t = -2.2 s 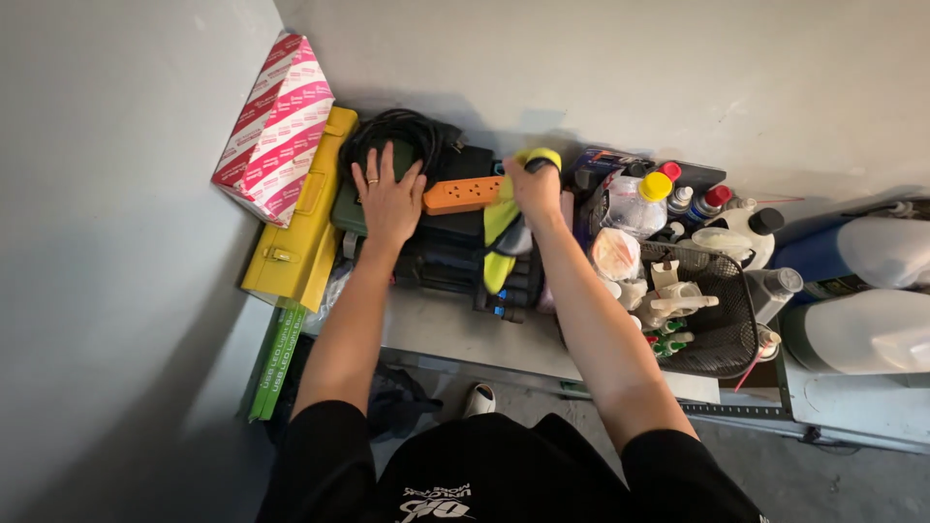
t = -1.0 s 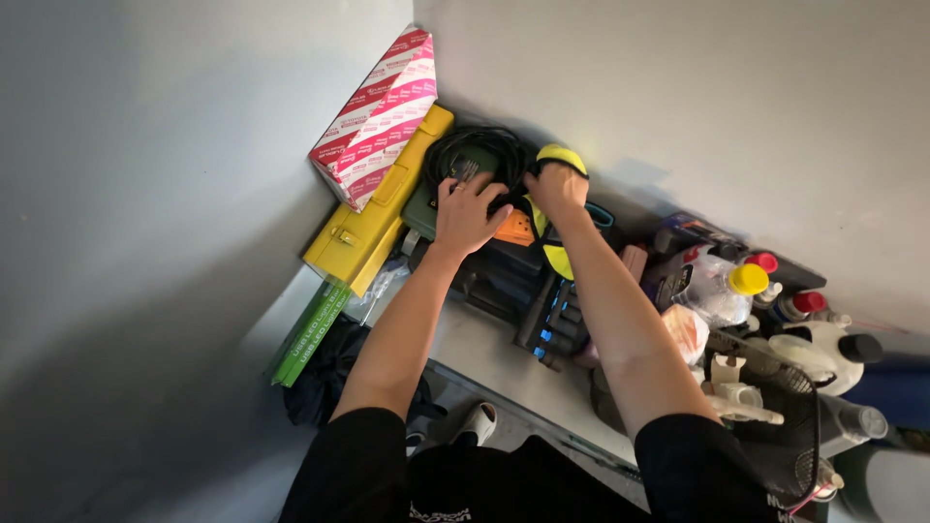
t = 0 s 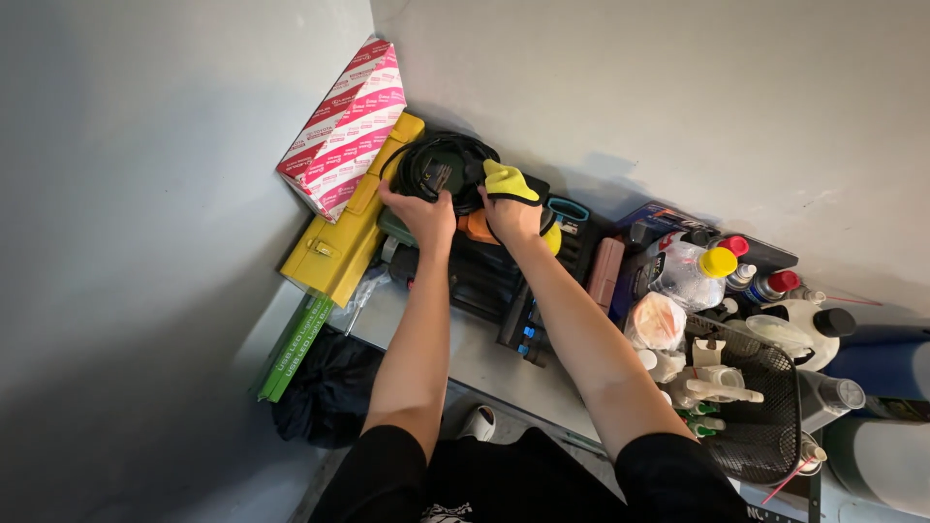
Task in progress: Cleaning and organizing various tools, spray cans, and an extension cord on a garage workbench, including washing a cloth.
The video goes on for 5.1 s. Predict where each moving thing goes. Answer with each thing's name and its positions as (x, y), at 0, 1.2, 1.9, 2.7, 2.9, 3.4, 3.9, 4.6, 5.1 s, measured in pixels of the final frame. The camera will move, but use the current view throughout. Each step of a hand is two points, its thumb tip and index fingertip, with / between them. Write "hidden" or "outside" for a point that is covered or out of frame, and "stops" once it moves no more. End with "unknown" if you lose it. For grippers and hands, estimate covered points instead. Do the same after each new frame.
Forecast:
yellow and grey cloth: (511, 189) (514, 179) (517, 172) (528, 191) (518, 211) (508, 211) (505, 212) (522, 216) (468, 166)
coiled black extension cord with orange power strip: (443, 169) (449, 154) (453, 138) (449, 145) (450, 148) (450, 151) (439, 148) (428, 156) (416, 146)
left hand: (443, 186)/(381, 179) (412, 141)/(431, 163) (416, 133)/(443, 160) (371, 137)/(410, 160) (370, 142)/(410, 164) (364, 145)/(407, 166) (359, 153)/(400, 165) (395, 146)/(393, 157) (410, 167)/(405, 167)
right hand: (480, 188)/(491, 183) (481, 175)/(493, 166) (483, 126)/(506, 152) (529, 158)/(529, 158) (509, 169)/(495, 167) (490, 156)/(484, 155) (504, 149)/(481, 146) (502, 164)/(533, 179) (459, 176)/(460, 156)

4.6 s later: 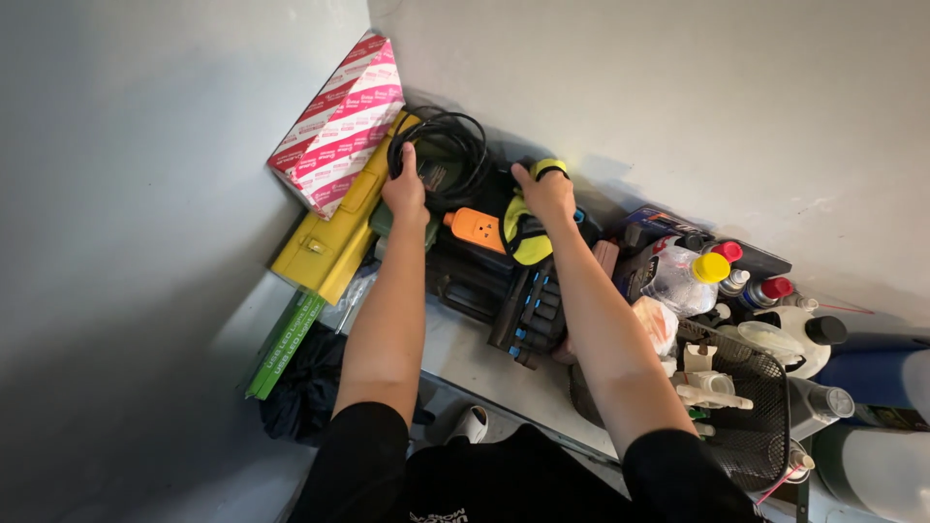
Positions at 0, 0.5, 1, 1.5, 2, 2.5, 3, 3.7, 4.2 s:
yellow and grey cloth: (532, 218) (481, 165) (473, 199) (502, 187) (496, 251) (527, 213) (589, 184) (529, 236) (491, 375)
coiled black extension cord with orange power strip: (439, 154) (427, 144) (424, 145) (466, 177) stops
left hand: (407, 143)/(403, 153) (420, 164)/(415, 165) (428, 159)/(383, 147) (466, 214)/(446, 163) (448, 256)/(455, 176) (469, 216)/(460, 184) (465, 211)/(467, 191) (495, 288)/(476, 232) (490, 379)/(497, 362)
right hand: (514, 165)/(544, 180) (472, 176)/(473, 155) (457, 189)/(472, 195) (521, 144)/(517, 143) (489, 290)/(507, 228) (537, 239)/(530, 201) (611, 163)/(604, 143) (548, 253)/(538, 204) (516, 402)/(521, 385)

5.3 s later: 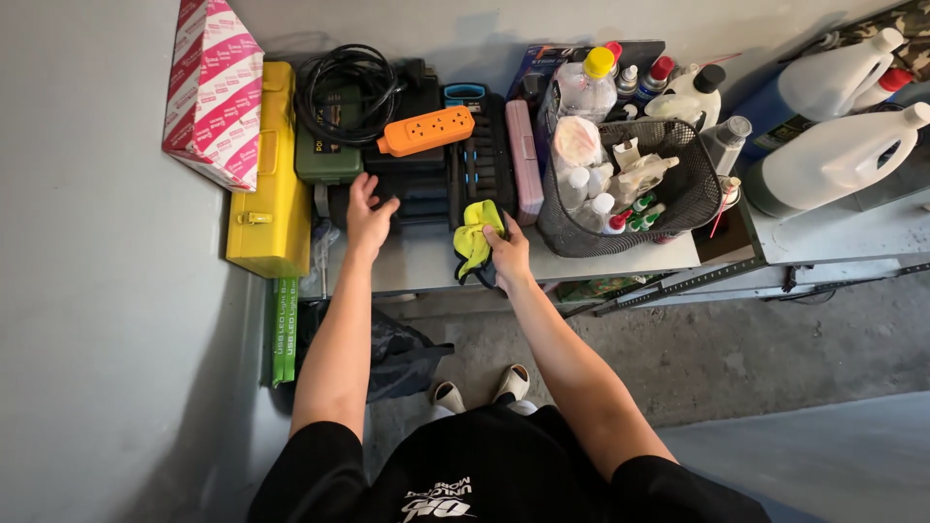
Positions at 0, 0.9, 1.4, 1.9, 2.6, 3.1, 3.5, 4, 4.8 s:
yellow and grey cloth: (478, 240) (496, 276) (502, 262) (512, 266) (421, 282) (378, 246) (476, 258) (563, 278) (605, 284)
left hand: (393, 200)/(364, 173) (370, 285)/(360, 268) (392, 222)/(344, 221) (384, 231)/(343, 220) (346, 254)/(319, 240) (348, 279)/(327, 266) (388, 280)/(367, 262) (468, 277)/(456, 255) (552, 223)/(543, 180)
right hand: (486, 225)/(493, 209) (521, 265)/(516, 258) (519, 247)/(523, 227) (503, 225)/(529, 207) (418, 269)/(421, 246) (359, 289)/(357, 245) (452, 295)/(462, 239) (568, 300)/(565, 273) (596, 312)/(588, 281)

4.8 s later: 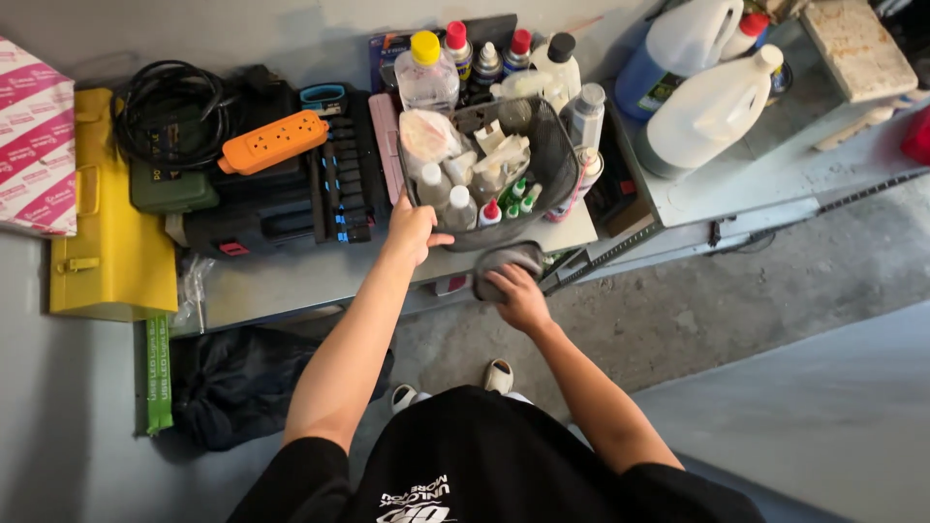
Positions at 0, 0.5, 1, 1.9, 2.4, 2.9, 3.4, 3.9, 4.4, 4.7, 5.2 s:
yellow and grey cloth: (506, 270) (541, 254) (549, 254) (433, 185) (481, 211) (549, 290) (568, 235) (559, 230) (576, 220) (572, 214) (669, 213)
black mesh basket of small bottles: (487, 171) (488, 183) (461, 241) (351, 349) (385, 306) (461, 216) (467, 199) (468, 184) (469, 182) (466, 182) (447, 176)
left hand: (432, 217)/(420, 172) (444, 241)/(427, 196) (417, 314)/(390, 268) (313, 440)/(287, 398) (336, 400)/(314, 352) (399, 283)/(397, 243) (410, 247)/(410, 212) (415, 224)/(414, 191) (417, 221)/(412, 181) (412, 220)/(408, 193) (535, 314)/(534, 303)
right hand: (501, 299)/(487, 270) (541, 267)/(545, 239) (537, 257)/(540, 237) (409, 212)/(412, 179) (459, 240)/(465, 211) (557, 284)/(570, 249) (554, 217)/(580, 189) (557, 219)/(570, 193) (562, 199)/(569, 178) (568, 218)/(588, 188) (655, 221)/(695, 199)

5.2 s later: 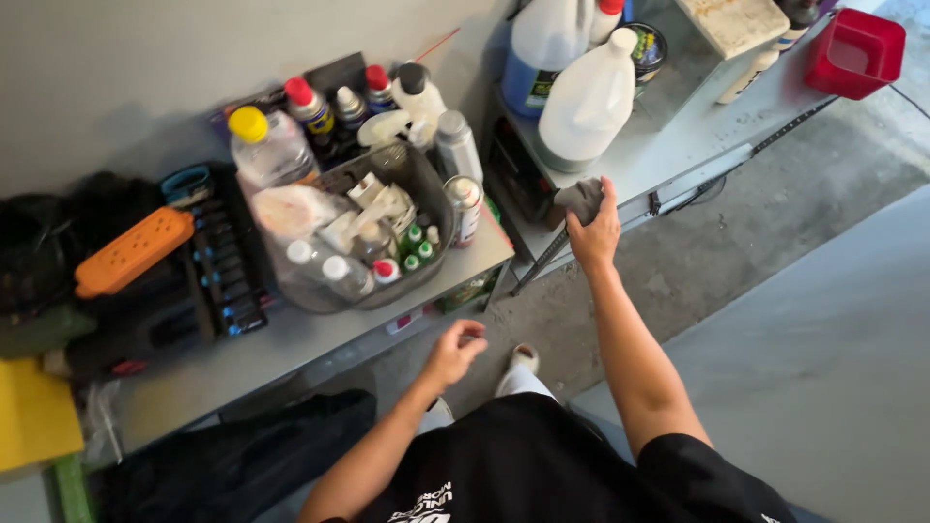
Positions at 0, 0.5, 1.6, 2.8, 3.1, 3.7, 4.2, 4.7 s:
yellow and grey cloth: (580, 200) (625, 162) (691, 150) (901, 39) (880, 52) (862, 57) (901, 34) (901, 37)
left hand: (480, 339)/(478, 327) (591, 260)/(585, 250) (674, 182)/(668, 176) (856, 87)/(830, 78) (851, 76)/(841, 72) (844, 59)/(838, 54) (901, 43)/(885, 32) (898, 38)/(885, 38)
right hand: (569, 212)/(600, 179) (624, 165)/(631, 145) (690, 170)/(698, 142) (909, 56)/(907, 33) (879, 75)/(868, 62) (876, 67)/(866, 66) (893, 22)/(879, 29) (898, 25)/(889, 23)

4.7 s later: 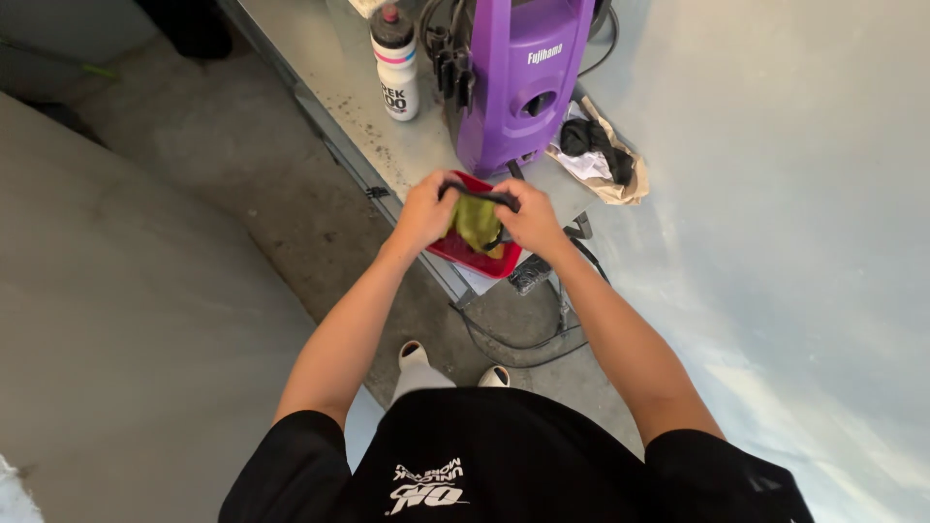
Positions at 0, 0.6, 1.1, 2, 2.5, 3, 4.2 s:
yellow and grey cloth: (477, 216) (487, 225) (499, 199) (486, 229) (503, 184) (484, 233) (495, 210)
left hand: (454, 189)/(457, 180) (473, 240)/(471, 228) (501, 170)/(496, 159) (488, 219)/(483, 191) (487, 194)/(483, 175) (470, 230)/(476, 219) (499, 212)/(492, 187)
right hand: (495, 210)/(492, 196) (507, 248)/(497, 225) (529, 174)/(517, 164) (490, 224)/(488, 206) (505, 156)/(512, 146) (499, 244)/(489, 235) (527, 234)/(530, 202)

